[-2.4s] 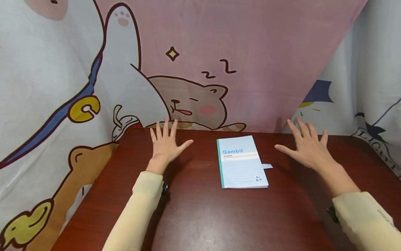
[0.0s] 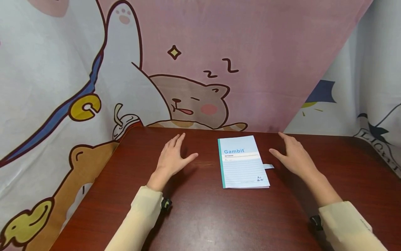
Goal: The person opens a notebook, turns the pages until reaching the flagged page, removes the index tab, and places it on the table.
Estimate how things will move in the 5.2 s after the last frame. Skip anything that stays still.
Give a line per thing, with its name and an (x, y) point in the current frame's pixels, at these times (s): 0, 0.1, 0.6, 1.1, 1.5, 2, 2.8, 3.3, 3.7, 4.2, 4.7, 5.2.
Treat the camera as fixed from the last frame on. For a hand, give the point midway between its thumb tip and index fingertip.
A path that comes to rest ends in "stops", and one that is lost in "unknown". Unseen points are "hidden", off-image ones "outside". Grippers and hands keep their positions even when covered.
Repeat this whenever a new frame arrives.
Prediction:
left hand: (195, 144) (195, 144) (201, 149) (208, 155) (214, 159) (221, 164) (229, 175) stops
right hand: (280, 142) (280, 142) (277, 145) (274, 146) (273, 147) (270, 148) (265, 151) (262, 155) (261, 155) (262, 155) stops

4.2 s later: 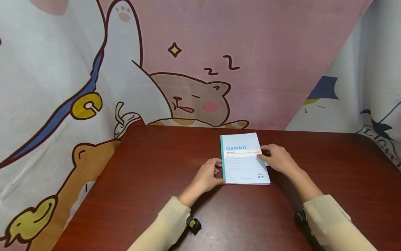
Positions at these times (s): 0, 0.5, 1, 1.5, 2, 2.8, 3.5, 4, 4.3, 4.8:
left hand: (229, 172) (229, 172) (229, 172) (229, 171) (230, 169) (231, 167) (235, 162) (236, 158) (237, 154) (232, 151)
right hand: (264, 152) (265, 151) (266, 150) (265, 147) (265, 144) (260, 137) (253, 134) (246, 134) (241, 135) (235, 137)

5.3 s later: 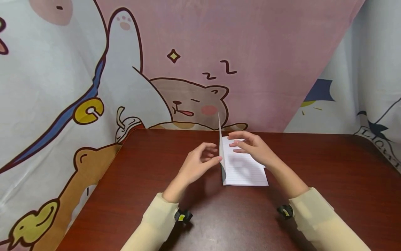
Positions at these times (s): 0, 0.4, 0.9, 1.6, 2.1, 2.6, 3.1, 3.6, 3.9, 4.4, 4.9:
light blue Gambit notebook: (236, 159) (234, 158) (232, 157) (229, 157) (227, 157) (226, 157) (225, 157) stops
left hand: (223, 153) (215, 152) (209, 150) (199, 152) (196, 152) (194, 153) (190, 155) (189, 158) stops
right hand: (236, 140) (239, 139) (243, 139) (250, 138) (253, 138) (256, 137) (261, 136) (265, 133) (266, 133) (265, 135) (263, 136)

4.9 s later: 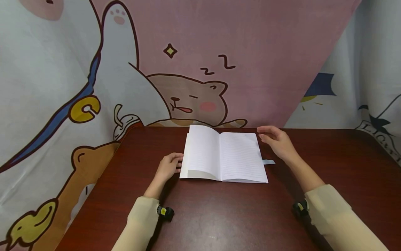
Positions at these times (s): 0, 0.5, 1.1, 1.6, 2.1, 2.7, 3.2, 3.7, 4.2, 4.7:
right hand: (263, 133) (261, 132) (260, 134) (260, 135) (260, 136) (258, 137) stops

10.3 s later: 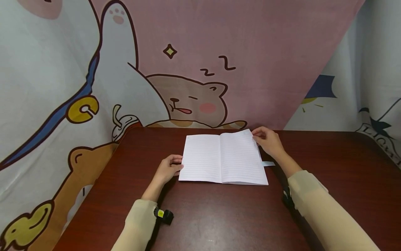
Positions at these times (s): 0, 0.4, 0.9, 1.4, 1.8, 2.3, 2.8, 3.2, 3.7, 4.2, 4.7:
right hand: (258, 135) (256, 135) (252, 137) (251, 138) (249, 138) (248, 141) (246, 141) (246, 143) (241, 144) (238, 147) (238, 147)

